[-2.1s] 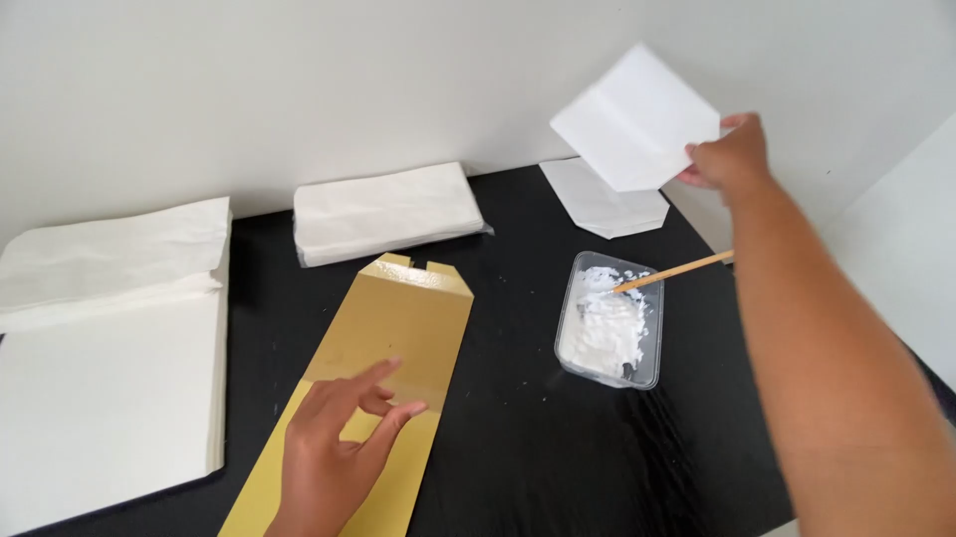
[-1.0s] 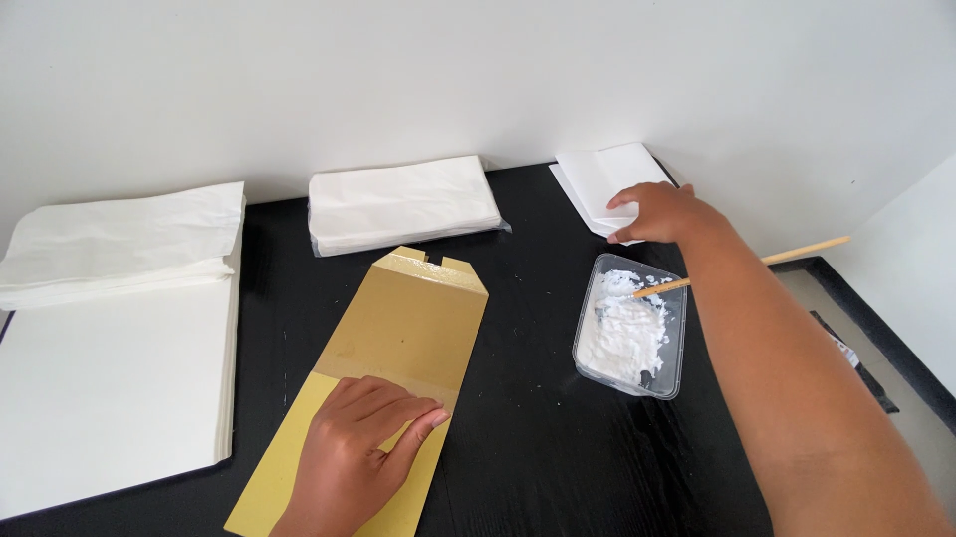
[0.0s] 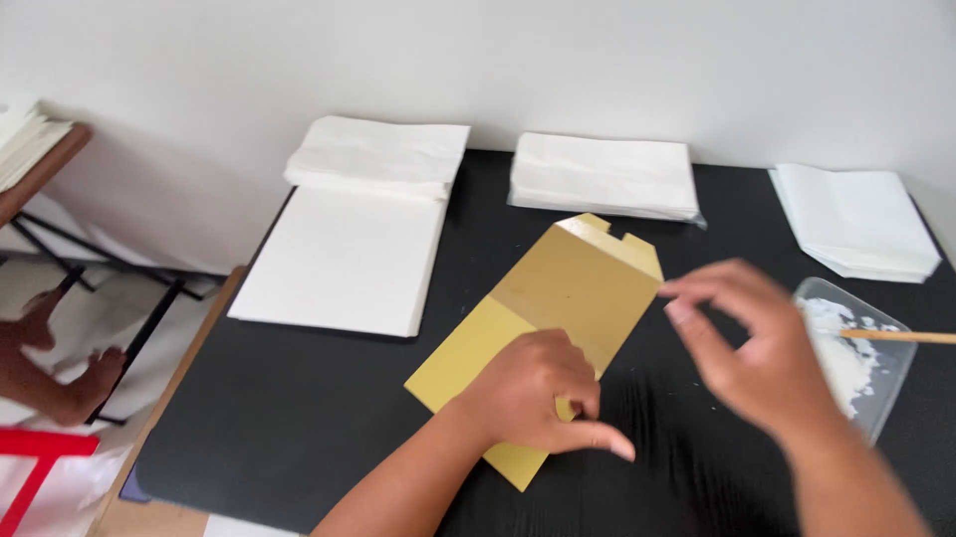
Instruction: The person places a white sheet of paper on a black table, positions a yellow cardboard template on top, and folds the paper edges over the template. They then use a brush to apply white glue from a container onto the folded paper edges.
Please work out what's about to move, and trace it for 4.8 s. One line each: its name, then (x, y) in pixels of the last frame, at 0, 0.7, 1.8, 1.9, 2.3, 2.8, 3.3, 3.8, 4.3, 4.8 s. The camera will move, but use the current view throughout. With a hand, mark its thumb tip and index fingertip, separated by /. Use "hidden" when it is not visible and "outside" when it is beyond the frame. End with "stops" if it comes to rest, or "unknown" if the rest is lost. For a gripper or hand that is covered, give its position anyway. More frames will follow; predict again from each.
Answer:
white sheet of paper: (351, 246) (347, 250) (339, 250) (338, 250) (335, 249) (335, 247) (331, 243) (337, 240) (355, 251) (365, 249)
left hand: (630, 457)/(579, 424) (374, 337)/(377, 304) (374, 333)/(384, 306) (369, 329)/(381, 307) (369, 313)/(373, 277) (365, 277)/(361, 250) (372, 294)/(352, 297) (376, 257)/(368, 237) (416, 198)/(416, 156) (397, 169)/(447, 179)
right hand: (675, 305)/(660, 297) (564, 414)/(547, 389) (567, 408)/(548, 385) (567, 407)/(549, 383) (567, 407)/(548, 381) (569, 406)/(549, 380) (514, 374)/(502, 346) (390, 275)/(384, 257) (404, 273)/(395, 270) (405, 266)/(398, 266)

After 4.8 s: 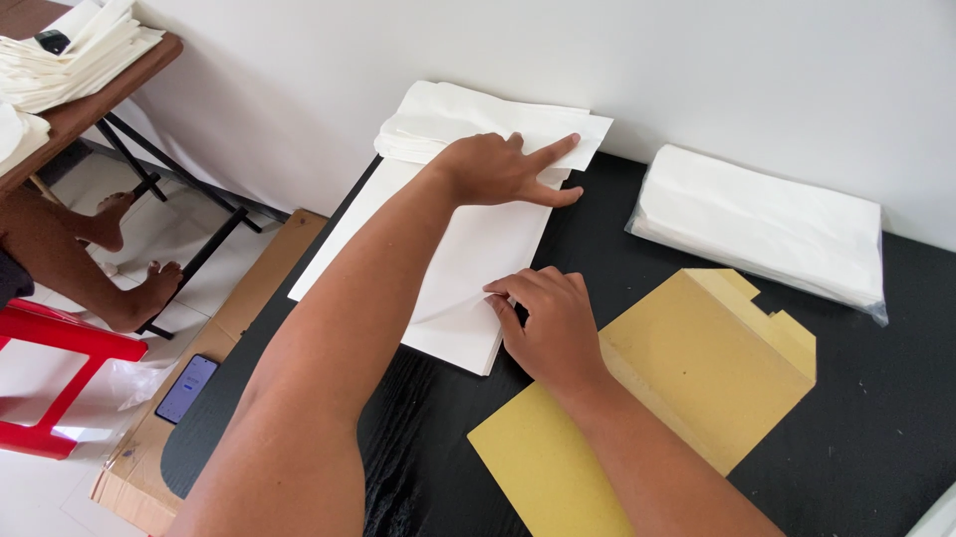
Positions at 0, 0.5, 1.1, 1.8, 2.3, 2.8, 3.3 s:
white sheet of paper: (448, 257) (454, 251) (459, 252) (531, 276) (751, 322) (799, 515) (603, 358)
crinkled white tissue sheet: (512, 131) (523, 129) (508, 120) (495, 125) (517, 164) (694, 474) (694, 474)
left hand: (508, 170)/(566, 194) (500, 173)/(515, 179) (486, 160)/(560, 153) (484, 164)/(487, 150) (529, 219)/(563, 179) (666, 464)/(684, 403) (481, 260)/(469, 223)
right hand: (497, 298)/(488, 294) (503, 295)/(494, 292) (514, 296)/(505, 294) (655, 300)/(637, 296) outside outside outside

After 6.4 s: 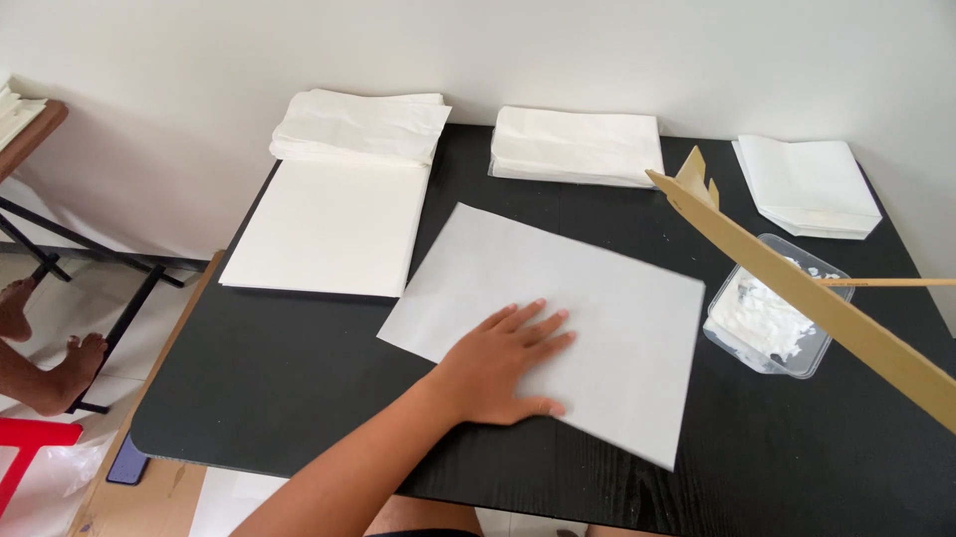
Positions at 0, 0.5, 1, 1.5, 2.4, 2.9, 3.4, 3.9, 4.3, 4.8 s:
yellow cardboard template: hidden hidden (598, 342) (573, 366) (580, 352) (585, 341) (582, 335) (586, 330) (574, 327) (574, 326)
white sheet of paper: (550, 321) (568, 278) (565, 275) (566, 276) (569, 265) stops
clear plastic glue container: (777, 307) (777, 307) (777, 307) (777, 307) (777, 307) (777, 307) (777, 307) (777, 307) (777, 307) (816, 309)
left hand: (565, 415)/(571, 336) (611, 340)/(592, 279) (491, 285)/(490, 247) (485, 282)/(487, 248) (509, 286)/(508, 247) (505, 296)/(495, 257) (504, 296)/(495, 257) (567, 366)/(566, 294) (556, 361)/(556, 293) (557, 359)/(557, 291)

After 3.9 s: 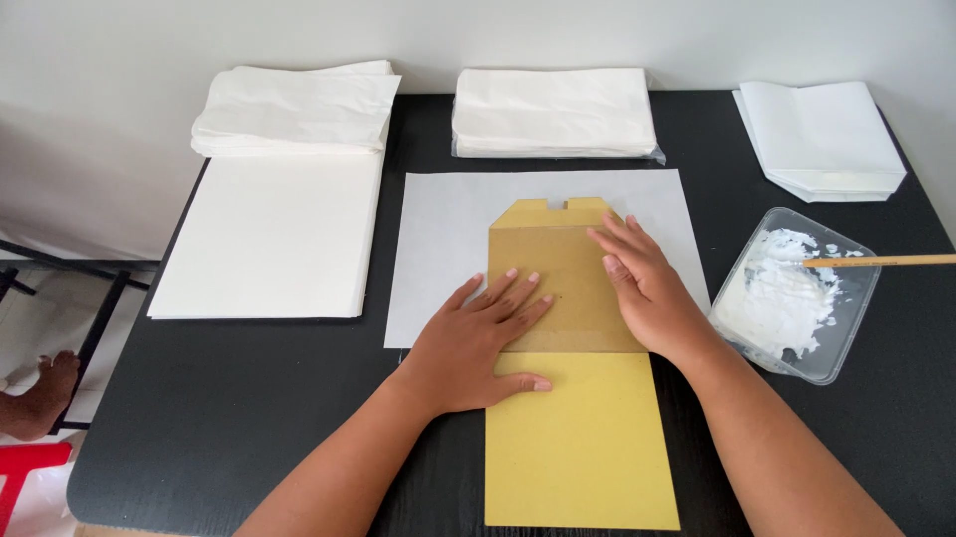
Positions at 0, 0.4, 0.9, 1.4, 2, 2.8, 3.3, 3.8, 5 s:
yellow cardboard template: (571, 352) (556, 348) (556, 347) (548, 345) (546, 345) stops
clear plastic glue container: (796, 294) (796, 294) (843, 302) (829, 301) stops
left hand: (551, 390)/(547, 299) (538, 383)/(537, 298) (540, 381)/(538, 296) (533, 373)/(534, 301) (528, 371)/(532, 300) (510, 350)/(508, 270) (455, 287)/(451, 263) (507, 355)/(507, 278) (518, 381)/(514, 286)
right hand: (607, 261)/(582, 232) (640, 249)/(616, 224) (714, 231)/(715, 220) (630, 267)/(660, 234) (628, 268)/(660, 234) (648, 264)/(676, 217) (644, 281)/(672, 229) (618, 275)/(592, 245) (619, 272)/(602, 240)

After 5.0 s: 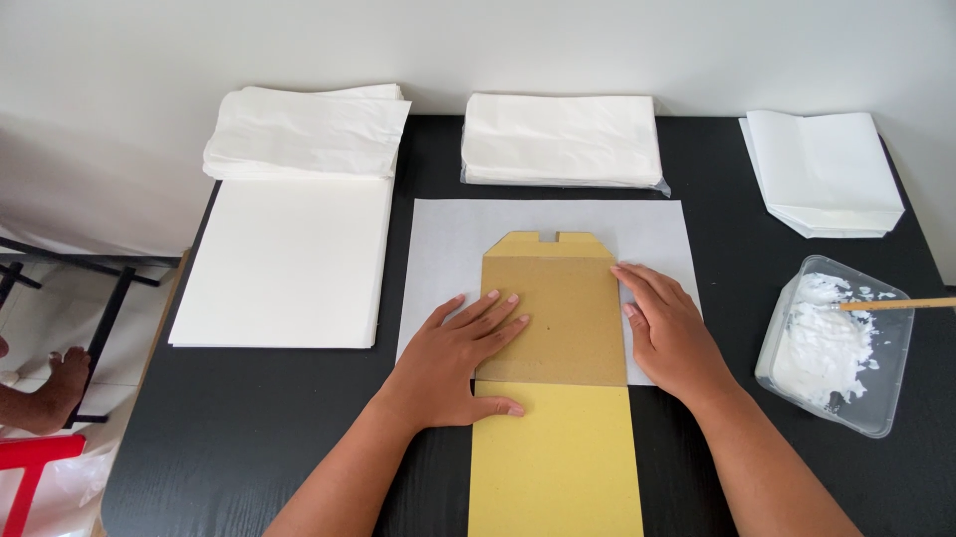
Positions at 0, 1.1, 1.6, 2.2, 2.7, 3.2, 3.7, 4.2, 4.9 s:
yellow cardboard template: (551, 382) (551, 380) (550, 381) (550, 380) (550, 379) (551, 378) (549, 381) (556, 381) (572, 387)
right hand: (630, 305)/(614, 271) (640, 300)/(655, 267) (641, 300)/(655, 266) (641, 299)/(656, 266) (641, 299)/(673, 261) (659, 292)/(677, 270) (648, 285)/(646, 272) (629, 297)/(624, 290) (608, 306)/(613, 282)

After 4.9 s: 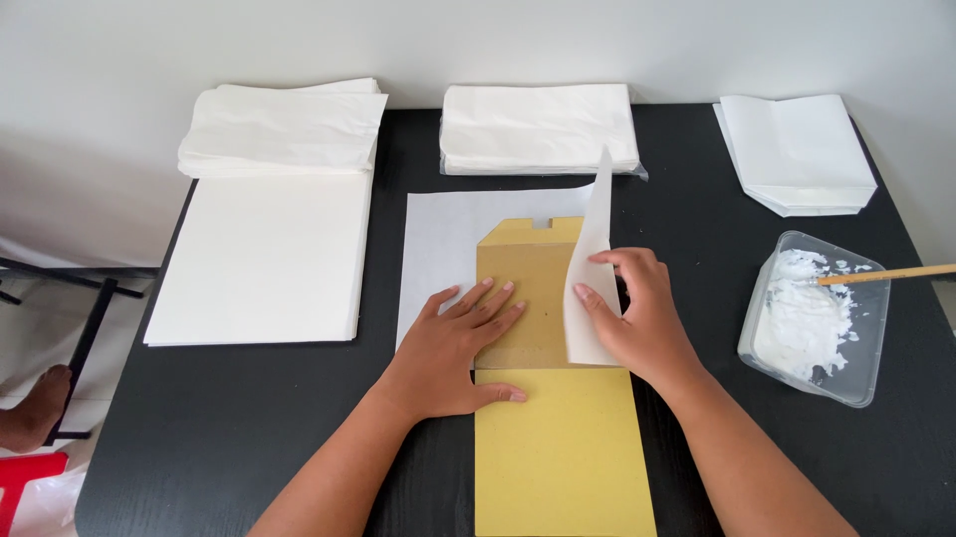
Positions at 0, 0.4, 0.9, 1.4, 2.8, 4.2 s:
left hand: (531, 400)/(522, 307) (546, 302)/(544, 243) (542, 266)/(544, 238) (540, 244)/(534, 208) (547, 268)/(570, 247) (623, 304)/(618, 242)
right hand: (587, 288)/(591, 265) (586, 287)/(593, 251) (583, 296)/(565, 272) (563, 300)/(555, 271) (610, 439)/(608, 391) (604, 445)/(619, 379)

